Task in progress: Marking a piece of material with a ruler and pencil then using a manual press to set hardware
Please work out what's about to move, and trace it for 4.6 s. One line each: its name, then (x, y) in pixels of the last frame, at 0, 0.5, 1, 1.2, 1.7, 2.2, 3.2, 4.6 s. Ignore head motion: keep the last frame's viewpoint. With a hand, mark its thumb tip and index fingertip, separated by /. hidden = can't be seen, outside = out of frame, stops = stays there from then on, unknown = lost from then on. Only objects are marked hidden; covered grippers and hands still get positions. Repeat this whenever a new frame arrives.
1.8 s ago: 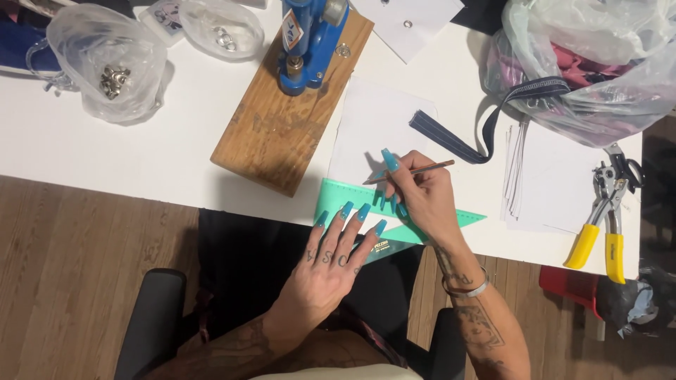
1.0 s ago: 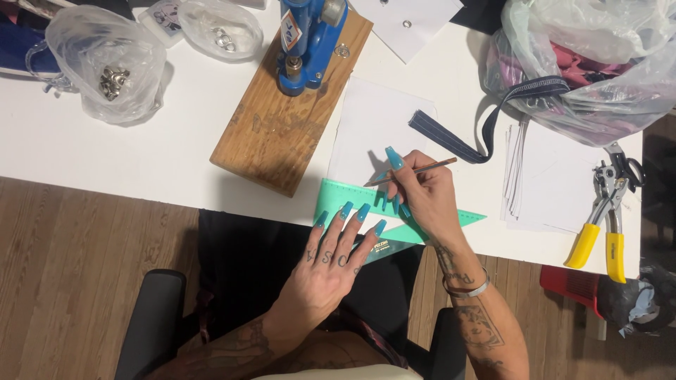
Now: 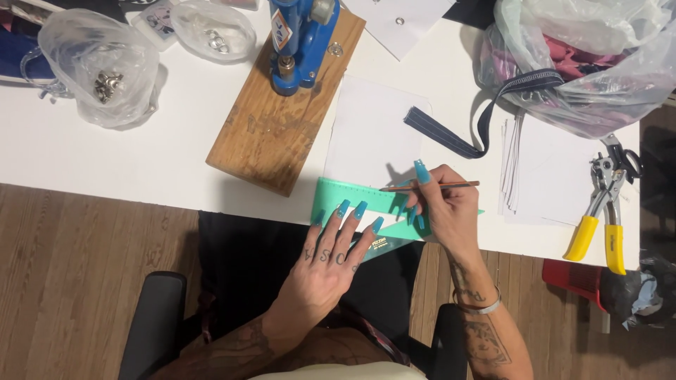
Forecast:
green triangular ruler: (376, 216) (376, 216) (376, 217) (376, 216) (375, 218) (375, 219) (374, 219) (327, 294)
pencil: (430, 186) (428, 187) (440, 184) (416, 178) (404, 178) (398, 170) (394, 169) hidden
left hand: (366, 247)/(375, 226) (368, 247)/(375, 226) (365, 247)/(374, 228) (360, 248)/(374, 227) (359, 250)/(373, 228) (363, 249)/(374, 228) (364, 249)/(373, 228) (278, 299)/(317, 281)
right hand: (422, 171)/(416, 194) (417, 172)/(412, 196) (430, 164)/(422, 193) (408, 161)/(400, 187) (391, 163)/(387, 191) (388, 155)/(384, 180) (382, 155)/(378, 183) (458, 227)/(467, 187)

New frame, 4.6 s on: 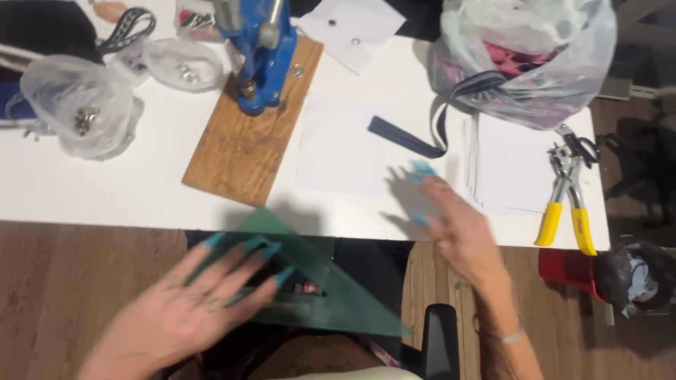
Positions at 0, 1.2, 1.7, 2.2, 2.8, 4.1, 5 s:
green triangular ruler: (290, 285) (348, 215) (344, 219) (399, 220) (409, 250) (373, 227) (458, 239)
pencil: hidden hidden hidden (473, 318) (511, 370) (441, 342) outside
white square of material: (342, 146) (342, 146) (342, 146) (353, 153) (354, 162) (390, 161) (390, 161)
left hand: (245, 294)/(280, 273) (335, 220)/(353, 175) (362, 242)/(358, 184) (408, 240)/(408, 187) (365, 175)/(366, 146) (381, 233)/(375, 186) (410, 231)/(432, 218)
right hand: (417, 215)/(419, 178) (403, 313)/(389, 297) (409, 313)/(386, 294) (450, 328)/(443, 312) (496, 367)/(482, 340) (416, 324)/(418, 313) (529, 352)/(584, 331)

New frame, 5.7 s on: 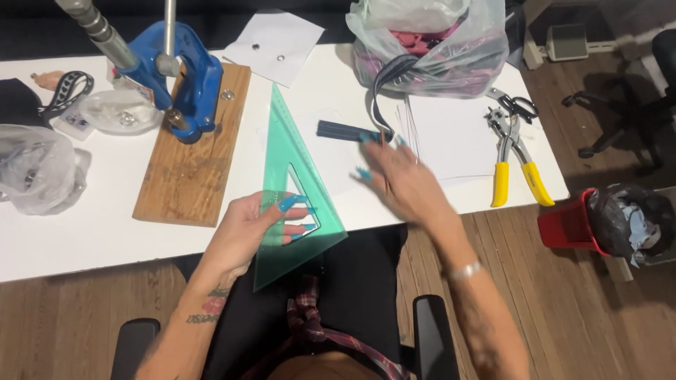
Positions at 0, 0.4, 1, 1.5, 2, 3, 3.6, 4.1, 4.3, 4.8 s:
green triangular ruler: (293, 201) (290, 208) (302, 167) (295, 162) (306, 271) (356, 253) (307, 241) (311, 247) stops
pencil: (429, 218) (396, 166) (383, 226) (375, 216) (435, 247) hidden (381, 305) (386, 324) stops
white square of material: (320, 158) (320, 158) (320, 158) (320, 158) (320, 158) (309, 181) stops
dark blue strap: (383, 127) (390, 105) stops
left hand: (291, 199)/(298, 198) (287, 205)/(298, 208) (281, 166)/(254, 137) (311, 210)/(316, 173) (263, 303)/(290, 272) (297, 190)/(306, 161) (324, 250)/(313, 204) (338, 257)/(312, 204) stops
right hand: (364, 170)/(363, 139) (374, 193)/(372, 168) (349, 241)/(365, 194) (344, 236)/(359, 195) (388, 291)/(412, 227) (422, 298)/(419, 323) (363, 290)/(362, 318) (367, 307)/(362, 333) (369, 305)/(368, 334) (371, 301)/(372, 333)

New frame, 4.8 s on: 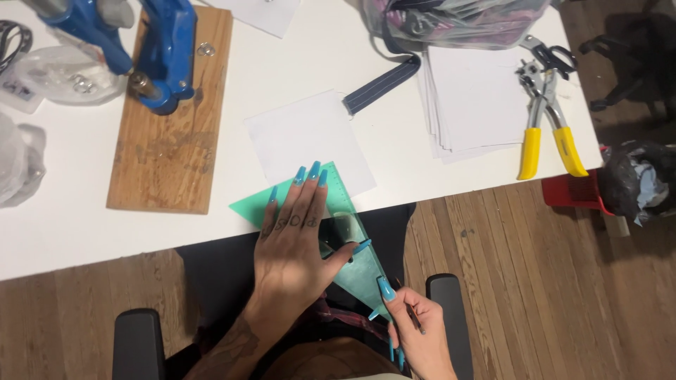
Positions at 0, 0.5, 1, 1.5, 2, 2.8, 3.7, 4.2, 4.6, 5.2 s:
pencil: (408, 310) (409, 310) (409, 312) (409, 311) (410, 309) (402, 146) (371, 139) (372, 137) (369, 137) (377, 167)
left hand: (352, 245)/(322, 188) (354, 244)/(324, 186) (355, 245)/(326, 186) (355, 244)/(325, 187) (355, 244)/(326, 186) (354, 247)/(322, 187) (353, 243)/(321, 185) (353, 242)/(321, 185) (353, 242)/(321, 184) (330, 247)/(300, 186)
right hand: (387, 289)/(389, 323) (388, 292)/(391, 325) (388, 294)/(391, 326) (388, 294)/(392, 326) (387, 292)/(394, 326) (384, 139)/(373, 154) (355, 131)/(351, 153) (356, 130)/(352, 152) (356, 130)/(352, 151) (358, 181)/(347, 155)

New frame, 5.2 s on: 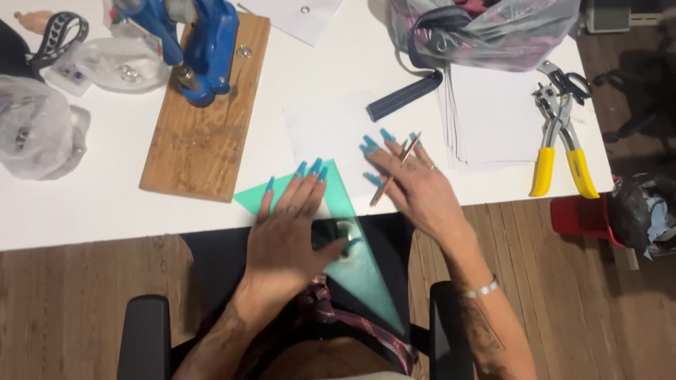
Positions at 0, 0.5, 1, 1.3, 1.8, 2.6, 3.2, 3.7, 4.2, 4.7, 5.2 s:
green triangular ruler: (325, 232) (348, 214) stops
pencil: (396, 169) (434, 156) (427, 160) (427, 159) (428, 158) (428, 159) (429, 160) (430, 160) (479, 145) (418, 139) (407, 138)
white square of material: (338, 146) (375, 133) stops
left hand: (345, 244)/(321, 182) (380, 223)/(356, 162) (371, 221)/(352, 164) (376, 220)/(355, 167) (379, 222)/(354, 168) (379, 222)/(355, 168) stops
right hand: (377, 182)/(369, 156) (410, 170)/(401, 140) (400, 179)/(399, 145) (402, 177)/(399, 145) (404, 176)/(400, 144) (404, 178)/(400, 145) (404, 178)/(401, 146) (405, 178)/(401, 146) (486, 130)/(453, 138) (409, 129)/(400, 143) (394, 127)/(389, 149)

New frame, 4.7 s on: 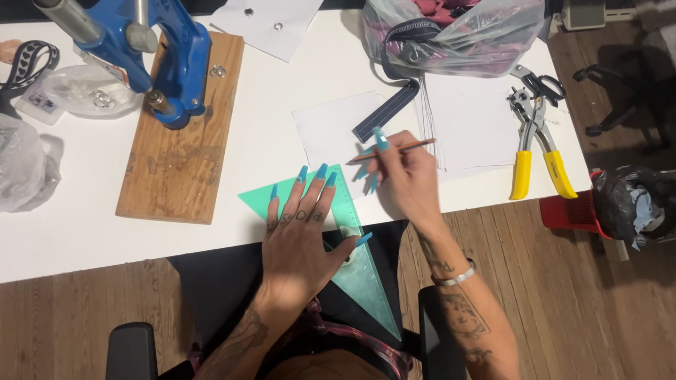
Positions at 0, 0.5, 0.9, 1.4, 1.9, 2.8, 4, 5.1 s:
green triangular ruler: (326, 233) (326, 229) (327, 228) (328, 227) (329, 228) (304, 259) (318, 62) (275, 44)
pencil: (392, 151) (380, 150) (382, 150) (382, 149) (399, 144) (413, 200) (561, 284) (304, 56)
white square of material: (346, 146) (346, 146) (346, 146) (346, 146) (346, 146) (360, 154) (472, 285) (142, 264)
left hand: (358, 239)/(330, 185) (356, 238)/(330, 185) (358, 236)/(331, 183) (356, 237)/(331, 184) (358, 237)/(331, 184) (292, 313)/(320, 231) (359, 107)/(327, 66) (70, 250)/(70, 222)
right hand: (382, 141)/(374, 155) (366, 140)/(364, 161) (367, 140)/(364, 160) (367, 141)/(364, 159) (394, 137)/(382, 149) (381, 236)/(398, 195) (521, 281)/(524, 265) (286, 115)/(271, 44)

